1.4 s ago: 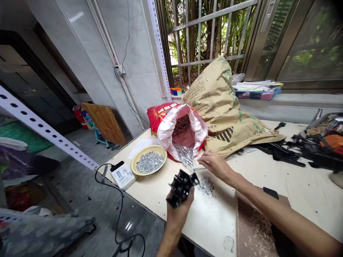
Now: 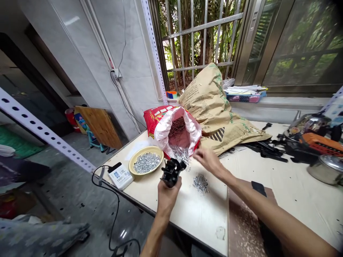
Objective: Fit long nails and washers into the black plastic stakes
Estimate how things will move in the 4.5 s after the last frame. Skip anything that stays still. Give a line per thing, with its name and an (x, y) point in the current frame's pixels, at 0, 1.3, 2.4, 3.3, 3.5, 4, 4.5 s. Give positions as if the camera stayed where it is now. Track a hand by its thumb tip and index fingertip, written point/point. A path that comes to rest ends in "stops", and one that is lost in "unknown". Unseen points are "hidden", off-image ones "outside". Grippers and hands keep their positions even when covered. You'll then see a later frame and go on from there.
bunch of black plastic stakes: (172, 172) (179, 165) (167, 162) (196, 172) (199, 176) (205, 173) (200, 169)
long silver nail: hidden hidden (188, 149) (200, 164) hidden hidden hidden
left hand: (181, 179)/(179, 179) (187, 176)/(183, 177) (173, 170)/(171, 171) (203, 189)/(201, 185) (208, 193)/(206, 192) (227, 187)/(223, 180) (227, 178)/(219, 175)
right hand: (193, 157)/(193, 160) (198, 151)/(191, 154) (196, 154)/(194, 155) (199, 173)/(197, 169) (205, 163)/(198, 158) (215, 171)/(203, 171) (234, 168)/(225, 163)

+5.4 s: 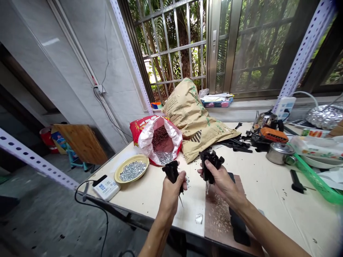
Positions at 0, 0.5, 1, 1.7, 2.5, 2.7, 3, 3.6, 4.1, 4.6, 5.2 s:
bunch of black plastic stakes: (172, 173) (169, 171) (192, 154) (223, 154) (215, 152) stops
small bunch of black plastic stakes: (210, 163) (202, 166) (220, 156) hidden hidden hidden hidden hidden hidden hidden hidden
black plastic stake with nail: hidden hidden hidden hidden (214, 166) (219, 189) (241, 161) (237, 165) (235, 190) (250, 196) (256, 199)
left hand: (186, 171)/(185, 173) (179, 165)/(177, 170) (199, 153)/(196, 157) (221, 154)/(221, 147) (217, 149)/(222, 156) (217, 160)/(226, 173) (181, 181)/(182, 179) (177, 181)/(178, 182) (202, 185)/(201, 186) (212, 186)/(210, 186) (215, 188)/(217, 190)
right hand: (205, 162)/(203, 164) (196, 158)/(197, 160) (216, 145)/(216, 145) (253, 155)/(251, 150) (219, 172)/(212, 172) (220, 188)/(214, 188) (231, 163)/(225, 160) (221, 165)/(216, 162) (214, 187)/(206, 183) (224, 191)/(219, 190) (230, 193)/(224, 190)

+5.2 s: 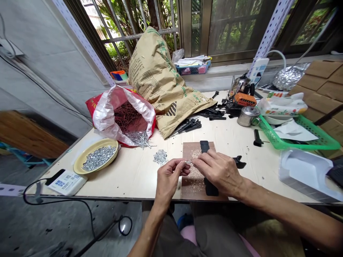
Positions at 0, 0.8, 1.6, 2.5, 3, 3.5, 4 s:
black plastic stake with nail: (222, 163) (219, 166) (228, 145) (228, 160) (229, 159) hidden hidden
left hand: (185, 162)/(188, 163) (189, 162)/(190, 163) (192, 167)/(193, 156) (193, 175)/(197, 161) (194, 174)/(196, 163) (191, 177)/(194, 164) (150, 162)/(152, 158)
right hand: (199, 164)/(194, 162) (198, 163)/(196, 163) (211, 143)/(208, 143) (212, 153)/(211, 157) (212, 162)/(211, 166) unknown

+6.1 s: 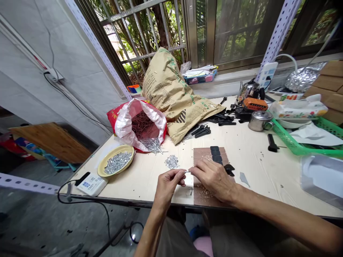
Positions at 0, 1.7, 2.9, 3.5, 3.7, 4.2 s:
black plastic stake with nail: hidden hidden hidden (204, 136) (204, 150) (215, 170)
left hand: (184, 172)/(186, 172) (203, 181)/(205, 166) (173, 172)/(173, 164) (164, 163)/(166, 165) (165, 161)/(166, 163) (181, 167)/(181, 166)

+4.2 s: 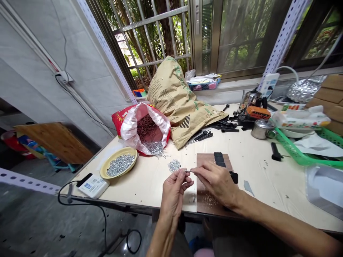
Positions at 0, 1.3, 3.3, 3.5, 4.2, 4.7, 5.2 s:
black plastic stake with nail: (221, 176) (229, 180) hidden hidden hidden hidden hidden
black plastic stake with nail: hidden hidden hidden hidden (208, 139) (210, 150) (227, 173)
left hand: (186, 171)/(186, 171) (198, 173)/(199, 174) (207, 182)/(208, 170) (201, 179)/(202, 169) (167, 164)/(169, 163) (170, 161)/(172, 163) (189, 169)/(189, 168)
right hand: (198, 174)/(192, 173) (205, 174)/(205, 176) (227, 162)/(228, 163) (211, 145)/(212, 146) (197, 143)/(198, 145) (194, 151)/(189, 149) (200, 170)/(197, 171)

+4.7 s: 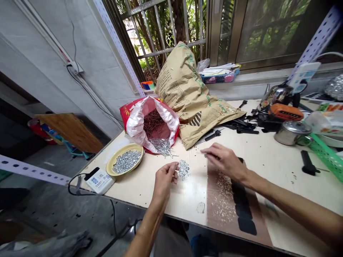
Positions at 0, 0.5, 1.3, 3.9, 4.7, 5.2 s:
black plastic stake with nail: (228, 157) (255, 194) (265, 198) hidden hidden hidden
black plastic stake with nail: hidden hidden hidden hidden (229, 160) (236, 182)
left hand: (179, 165)/(180, 166) (204, 182)/(203, 179) (220, 184)/(219, 182) (180, 174)/(180, 169) (178, 168)/(179, 170) (195, 176)/(193, 175)
right hand: (207, 156)/(201, 153) (218, 185)/(213, 184) (228, 187)/(226, 188) unknown

